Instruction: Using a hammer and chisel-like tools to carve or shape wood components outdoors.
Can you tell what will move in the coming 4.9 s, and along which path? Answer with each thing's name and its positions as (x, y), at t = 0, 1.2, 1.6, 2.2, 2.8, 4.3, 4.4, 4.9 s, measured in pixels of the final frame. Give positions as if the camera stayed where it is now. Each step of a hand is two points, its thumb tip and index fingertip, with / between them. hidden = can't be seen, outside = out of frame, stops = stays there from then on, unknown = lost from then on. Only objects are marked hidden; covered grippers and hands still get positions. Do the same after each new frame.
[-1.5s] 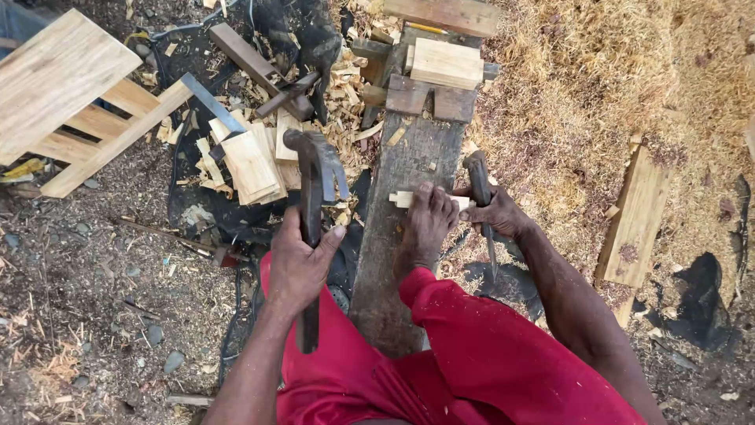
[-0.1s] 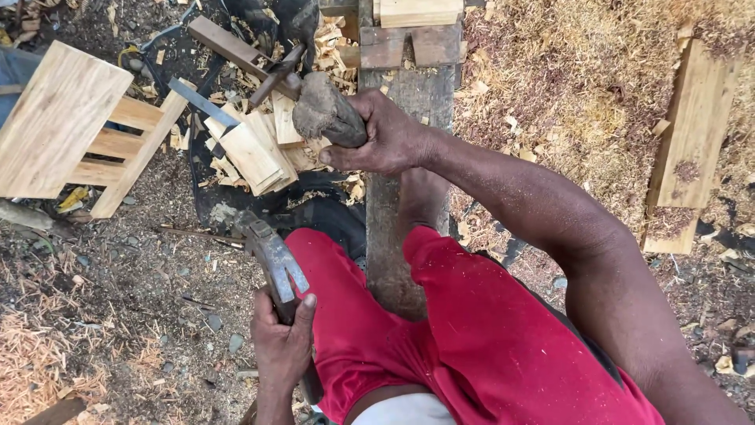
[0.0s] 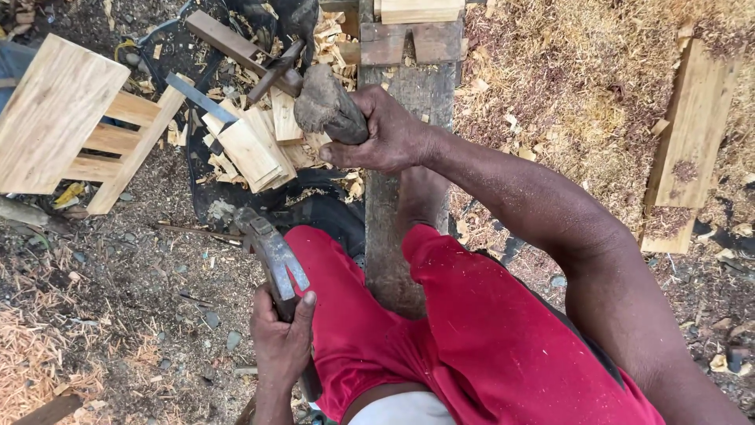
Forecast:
claw hammer: (282, 287) (214, 154) (335, 178) (349, 217) (242, 247) (220, 262) (215, 263) (223, 254)
wooden-handled chisel: (336, 114) (387, 117) hidden hidden (321, 138) (378, 113) (363, 117) (357, 120)
left hand: (312, 294)/(289, 282) (236, 210)/(173, 193) (303, 237)/(281, 196) (316, 262)/(300, 237) (253, 288)/(231, 275) (257, 275)/(225, 280) (252, 279)/(220, 285) (258, 274)/(227, 281)
right hand: (325, 156)/(344, 145) (361, 162)/(357, 137) (392, 115)/(381, 127) (408, 200)/(391, 192) (325, 176)/(348, 162) (359, 157)/(366, 141) (349, 158)/(356, 137) (347, 165)/(363, 153)

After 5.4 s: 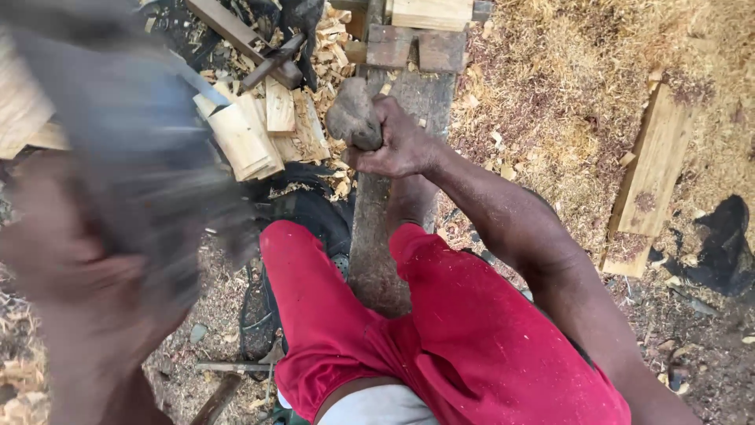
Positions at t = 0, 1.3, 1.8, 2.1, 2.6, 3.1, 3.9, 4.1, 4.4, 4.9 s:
claw hammer: (136, 153) (259, 222) (255, 240) (269, 260) (291, 268) (297, 262) (285, 258) (266, 259) (250, 273) (230, 259)
wooden-handled chisel: (360, 122) (385, 57) (352, 93) (478, 70) (488, 141) (486, 152) (522, 73) (387, 94) (302, 138) (317, 132)
small wooden block with tenons: hidden (381, 174) (381, 174) (381, 174) (412, 145) (415, 150) (344, 184) stops
left hand: (192, 196)/(156, 180) (265, 264)/(252, 259) (261, 286)/(240, 273) (277, 298)/(261, 286) (296, 298)/(286, 292) (303, 294)/(290, 287) (299, 287)/(283, 281) (295, 280)/(271, 280) (281, 298)/(256, 291) (260, 280)/(233, 282)
right hand: (351, 159)/(364, 149) (353, 64)/(363, 78) (325, 129)/(339, 123) (440, 67)/(466, 81) (460, 147)/(467, 127) (461, 174)/(473, 140) (489, 79)/(495, 95) (364, 146)/(389, 126) (294, 181)/(283, 145) (306, 171)/(305, 144)

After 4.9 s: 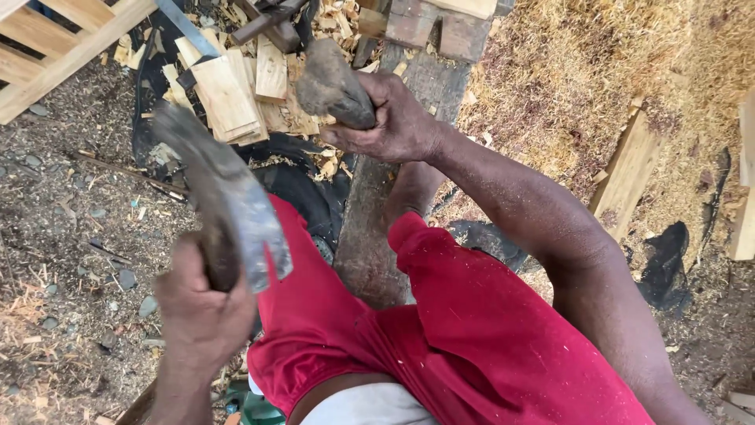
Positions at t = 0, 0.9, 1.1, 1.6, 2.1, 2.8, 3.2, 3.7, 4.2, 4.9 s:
claw hammer: (224, 224) (208, 105) (276, 135) (202, 135) (218, 175) (229, 195) (237, 202) (239, 205) (252, 175) (382, 114)
wooden-handled chisel: (344, 97) (343, 116) (357, 106) (389, 83) (388, 108) (413, 77) (415, 82) (409, 87) (397, 88) hidden
left hand: (257, 252)/(224, 251) (212, 187)/(182, 162) (266, 203)/(233, 163) (217, 195)/(182, 173) (231, 226)/(208, 209) (241, 245)/(219, 229) (246, 248)/(225, 235) (250, 253)/(230, 239) (246, 218)/(229, 211) (308, 155)/(309, 132)
right hand: (325, 138)/(329, 108) (331, 143)/(345, 128) (323, 147)/(328, 134) (365, 117)/(390, 121) (357, 132)/(365, 127) (367, 99)/(376, 94) (371, 116)/(388, 112) (367, 113)/(378, 110) (365, 112)/(374, 115) (402, 131)/(397, 90)

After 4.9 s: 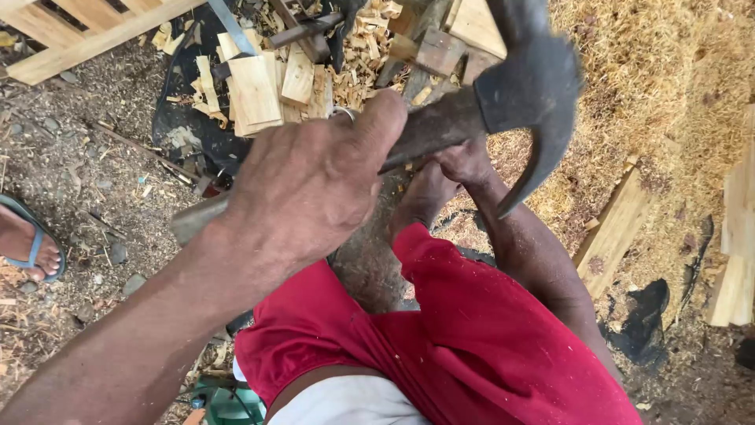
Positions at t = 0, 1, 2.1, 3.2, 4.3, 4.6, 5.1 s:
claw hammer: (436, 124) (291, 255) (298, 246) (293, 238) (297, 243) (308, 205) (435, 96)
wooden-handled chisel: hidden (487, 189) (515, 176) (461, 72) (448, 75) (450, 85) (460, 117)
small wooden block with tenons: hidden (443, 181) (454, 169) (429, 150) stops
left hand: (366, 149)/(374, 128) (297, 287)/(281, 279) (298, 279)/(284, 270) (310, 261)/(294, 249) (314, 265)/(298, 258) (318, 231)/(299, 223) (392, 133)/(387, 105)
right hand: (430, 153)/(429, 117) (477, 173)/(473, 188) (481, 190)/(494, 173) (418, 86)/(437, 97) (414, 88)/(434, 98) (416, 101)/(436, 106) (437, 116)/(458, 73)

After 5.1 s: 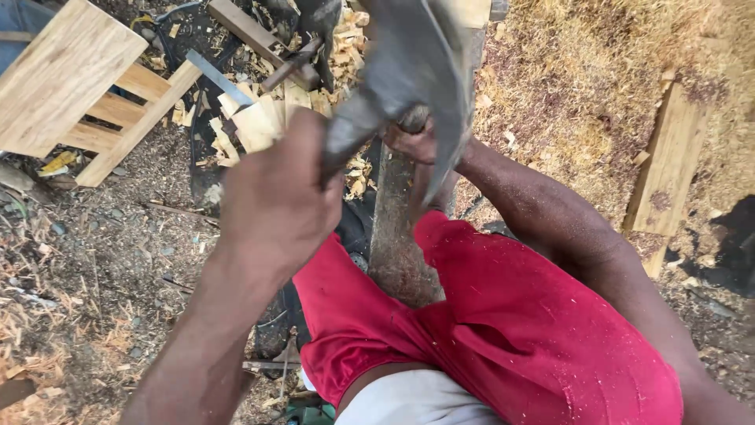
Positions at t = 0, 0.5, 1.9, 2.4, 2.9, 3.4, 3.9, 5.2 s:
claw hammer: (360, 118) (279, 201) (59, 154) (272, 236) (285, 257) (292, 254) (299, 256) (321, 76)
wooden-handled chisel: (412, 117) (413, 51) (324, 97) (460, 77) (400, 85) (377, 97) (386, 102) (421, 92)
left hand: (334, 165)/(315, 144) (291, 231)/(273, 222) (201, 151)/(184, 131) (289, 260)/(273, 243) (304, 279)/(292, 282) (309, 276)/(296, 276) (314, 275)/(299, 271) (267, 149)/(262, 136)
right hand: (389, 124)/(395, 76) (378, 61)/(387, 74) (322, 127)/(337, 118) (423, 93)/(427, 85) (369, 117)/(381, 109) (354, 128)/(370, 120) (361, 132)/(365, 120) (380, 124)/(393, 116)

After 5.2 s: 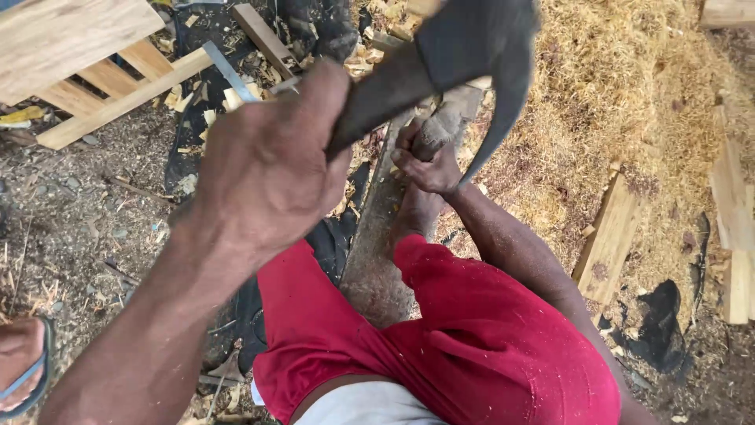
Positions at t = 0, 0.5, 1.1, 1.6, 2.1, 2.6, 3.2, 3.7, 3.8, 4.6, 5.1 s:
claw hammer: (395, 85) (411, 150) (384, 167) (291, 226) (290, 228) (286, 210) (276, 128) (168, 161) (167, 162) (226, 196) (238, 242)
wooden-handled chisel: (433, 133) (431, 166) (480, 106) (400, 104) (387, 115) (382, 116) (362, 126) (300, 119) (286, 130) (426, 86) (421, 116)
left hand: (326, 135)/(336, 120) (350, 158)/(370, 154) (341, 196)/(348, 183) (284, 264)/(271, 254) (284, 269)/(270, 257) (282, 253)/(267, 238) (255, 188)/(251, 167) (191, 177)/(175, 156) (199, 171)/(185, 154) (238, 225)/(226, 216) (252, 272)/(236, 268)
right hand: (392, 152)/(404, 148) (409, 169)/(408, 143) (415, 151)/(420, 136) (369, 115)/(378, 126) (367, 138)/(380, 135) (358, 139)/(370, 145) (349, 149)/(359, 151) (300, 142)/(310, 138) (290, 153)/(300, 144) (400, 106)/(408, 95) (377, 124)/(390, 121)

